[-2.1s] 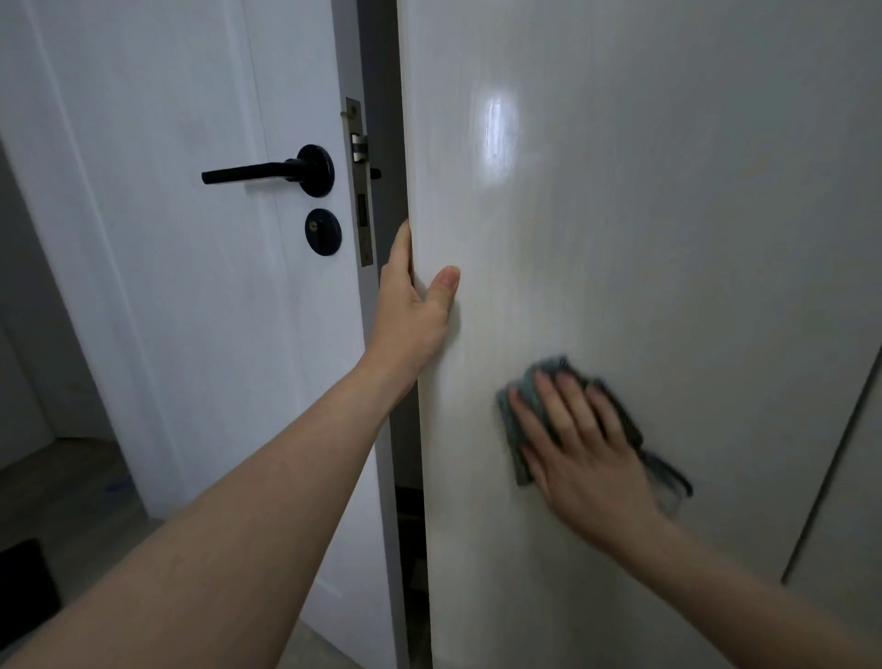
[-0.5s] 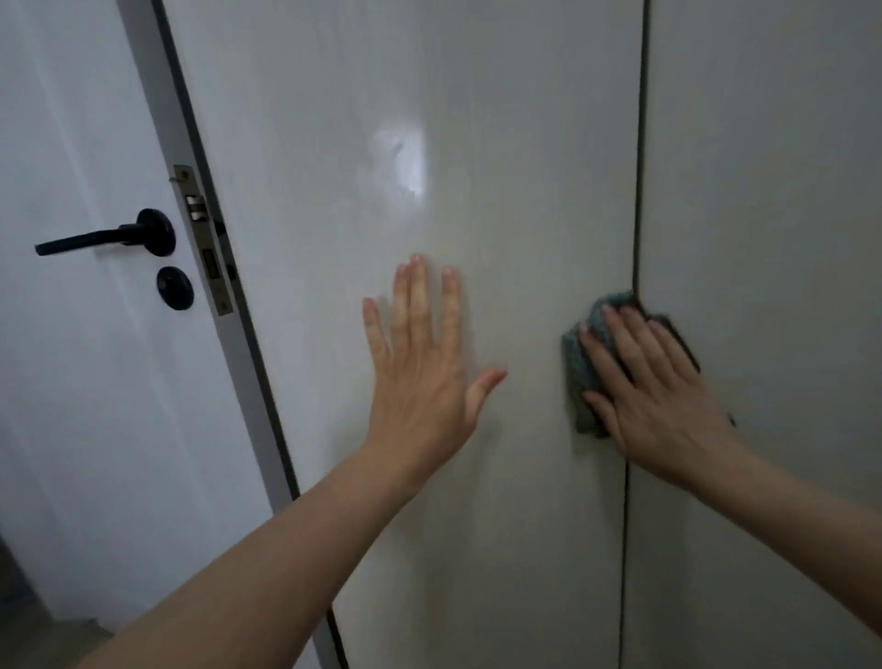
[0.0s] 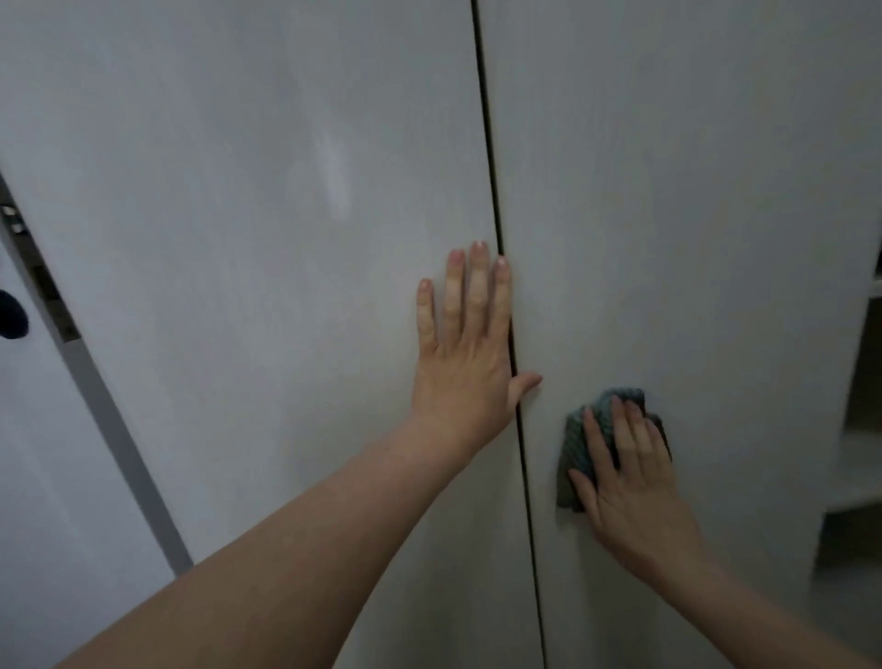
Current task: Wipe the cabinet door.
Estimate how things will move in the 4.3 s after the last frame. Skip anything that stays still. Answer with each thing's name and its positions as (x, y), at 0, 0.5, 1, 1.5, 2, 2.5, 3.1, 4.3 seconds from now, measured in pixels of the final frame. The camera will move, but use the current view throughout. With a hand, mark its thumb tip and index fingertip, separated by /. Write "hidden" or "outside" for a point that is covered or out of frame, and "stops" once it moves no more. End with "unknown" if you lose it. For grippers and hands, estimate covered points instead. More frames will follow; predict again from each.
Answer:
green and teal cleaning rag: (606, 441) (648, 367) (793, 376) (659, 441) (594, 525) (746, 522) (540, 460) (338, 553)
left hand: (534, 373)/(488, 262) (533, 374)/(486, 262) (535, 370)/(488, 260) (539, 369)/(486, 262) (562, 487)/(564, 379) (545, 492)/(556, 383) (460, 473)/(438, 387) (254, 577)/(211, 537)
right hand: (574, 466)/(591, 407) (616, 367)/(665, 328) (779, 373)/(833, 358) (630, 454)/(673, 402) (569, 528)/(611, 502) (738, 510)/(783, 515) (492, 496)/(503, 437) (335, 570)/(306, 530)

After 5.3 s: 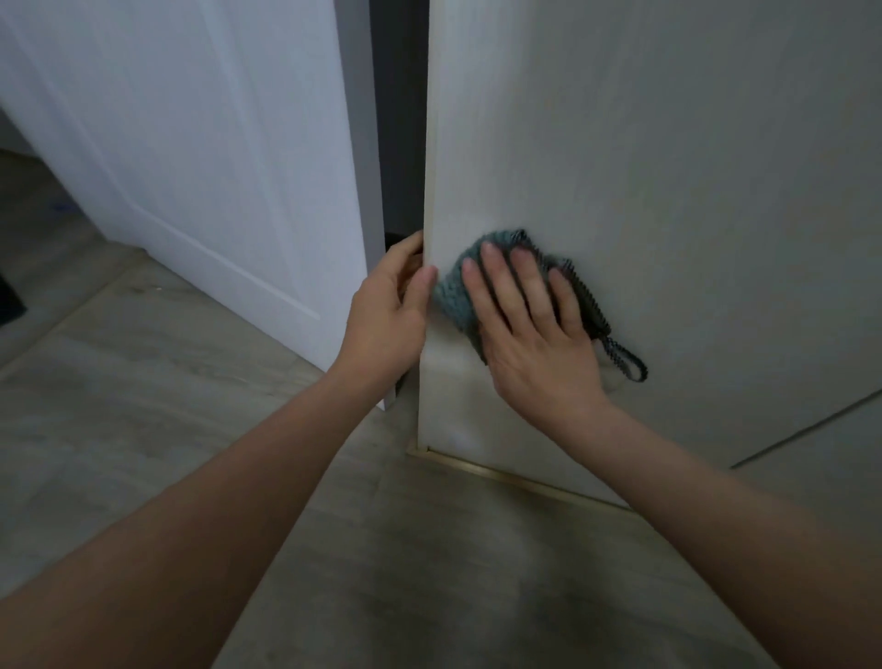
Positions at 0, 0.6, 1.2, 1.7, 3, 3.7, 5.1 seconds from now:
green and teal cleaning rag: (513, 290) (548, 336) (745, 328) (832, 385) outside (839, 508) outside
left hand: (428, 269)/(428, 232) (447, 288)/(428, 234) (457, 288)/(444, 253) (606, 389)/(552, 378) outside outside outside
right hand: (496, 316)/(477, 260) (536, 358)/(522, 312) (706, 349)/(739, 291) (850, 409)/(829, 347) outside (833, 502)/(815, 483) outside

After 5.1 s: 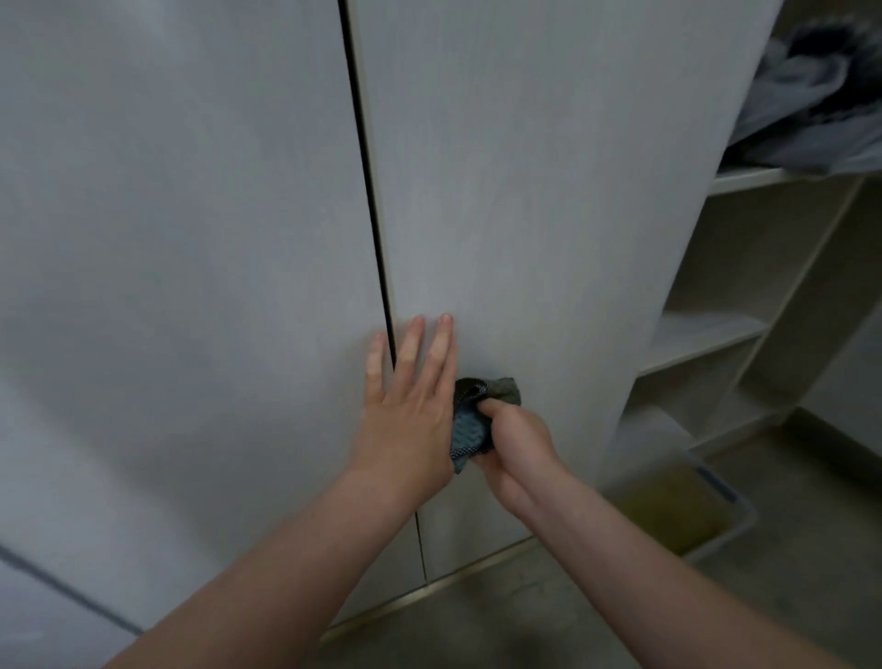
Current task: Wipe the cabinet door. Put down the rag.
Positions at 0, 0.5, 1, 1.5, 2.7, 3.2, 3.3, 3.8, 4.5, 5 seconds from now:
green and teal cleaning rag: (477, 414) outside hidden hidden hidden outside outside outside outside outside
left hand: (448, 426)/(447, 325) outside unknown
right hand: (474, 412)/(460, 402) outside unknown

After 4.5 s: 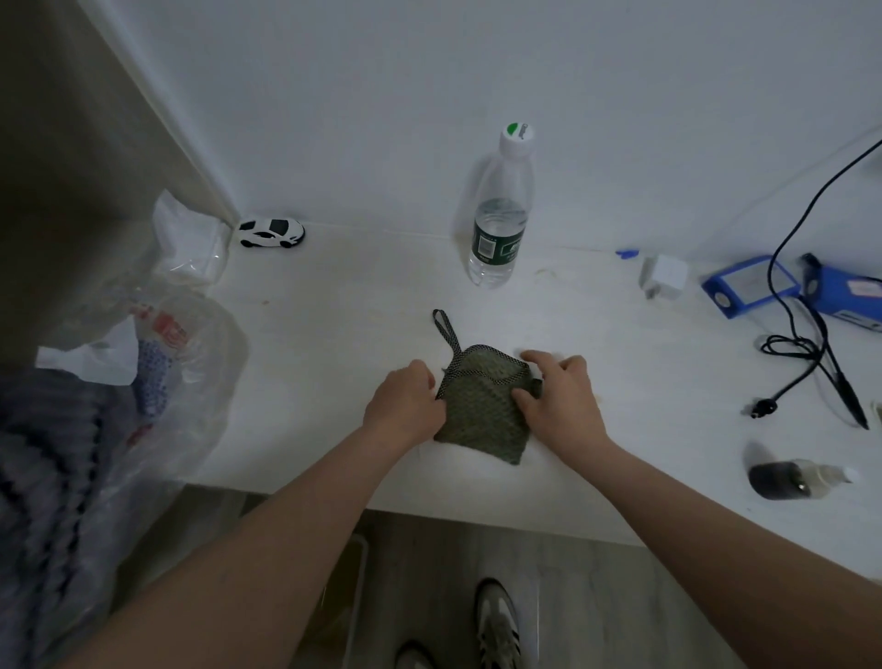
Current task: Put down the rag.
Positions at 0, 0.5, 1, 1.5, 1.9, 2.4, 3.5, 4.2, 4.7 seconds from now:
green and teal cleaning rag: (485, 403) (494, 404) (503, 402) (511, 391) (516, 383) (551, 354) (531, 267) (470, 266) (468, 275)
left hand: (437, 401)/(430, 382) (493, 368)/(492, 356) (505, 375)/(520, 357) (512, 349)/(523, 332) (528, 356)/(559, 319) (535, 318)/(573, 266) (553, 172)/(530, 120) (455, 153)/(427, 168) (418, 197)/(418, 208)
right hand: (515, 393)/(521, 358) (538, 376)/(536, 377) (559, 366)/(550, 366) (576, 352)/(569, 349) (565, 336)/(558, 335) (587, 287)/(583, 286) (676, 89)/(671, 76) (608, 151)/(558, 152) (589, 190)/(549, 192)

